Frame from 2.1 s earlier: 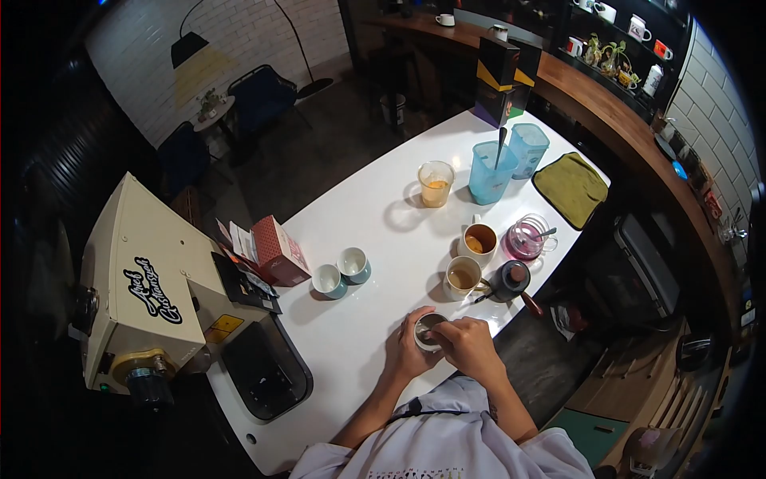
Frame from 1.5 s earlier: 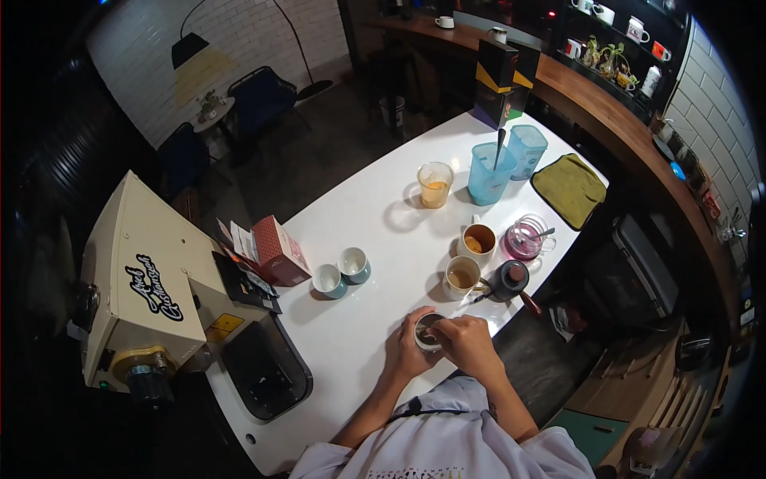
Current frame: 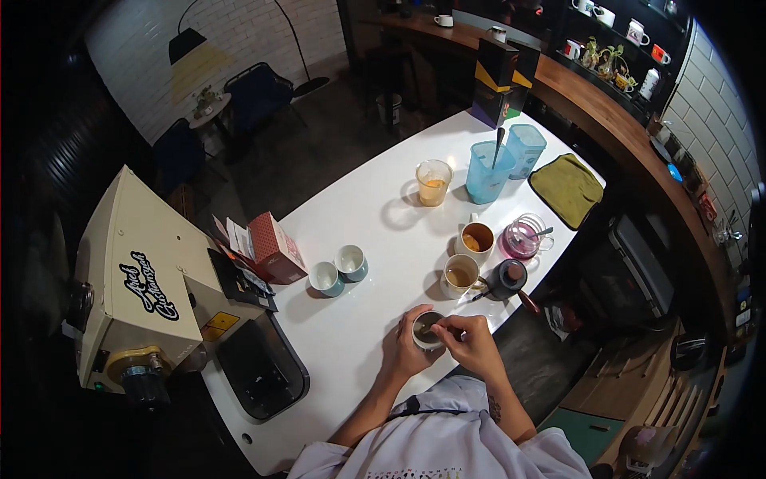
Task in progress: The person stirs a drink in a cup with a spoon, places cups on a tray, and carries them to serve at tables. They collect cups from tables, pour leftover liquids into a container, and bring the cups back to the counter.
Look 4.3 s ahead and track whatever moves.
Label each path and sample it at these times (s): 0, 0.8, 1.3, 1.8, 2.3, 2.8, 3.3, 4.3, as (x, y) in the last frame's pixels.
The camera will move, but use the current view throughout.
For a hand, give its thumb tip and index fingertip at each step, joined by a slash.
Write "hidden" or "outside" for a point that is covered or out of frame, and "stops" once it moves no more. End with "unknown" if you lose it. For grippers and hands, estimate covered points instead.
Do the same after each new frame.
small metal spoon: (431, 328) (428, 334) (431, 337) (445, 316) (432, 337) (432, 337) (433, 332) (436, 327)
right hand: (437, 330)/(437, 326) (432, 339)/(434, 337) (435, 340)/(437, 342) (450, 318)/(445, 309) (440, 342)/(434, 345) (438, 338)/(431, 339) (440, 333)/(430, 334) (447, 329)/(437, 324)

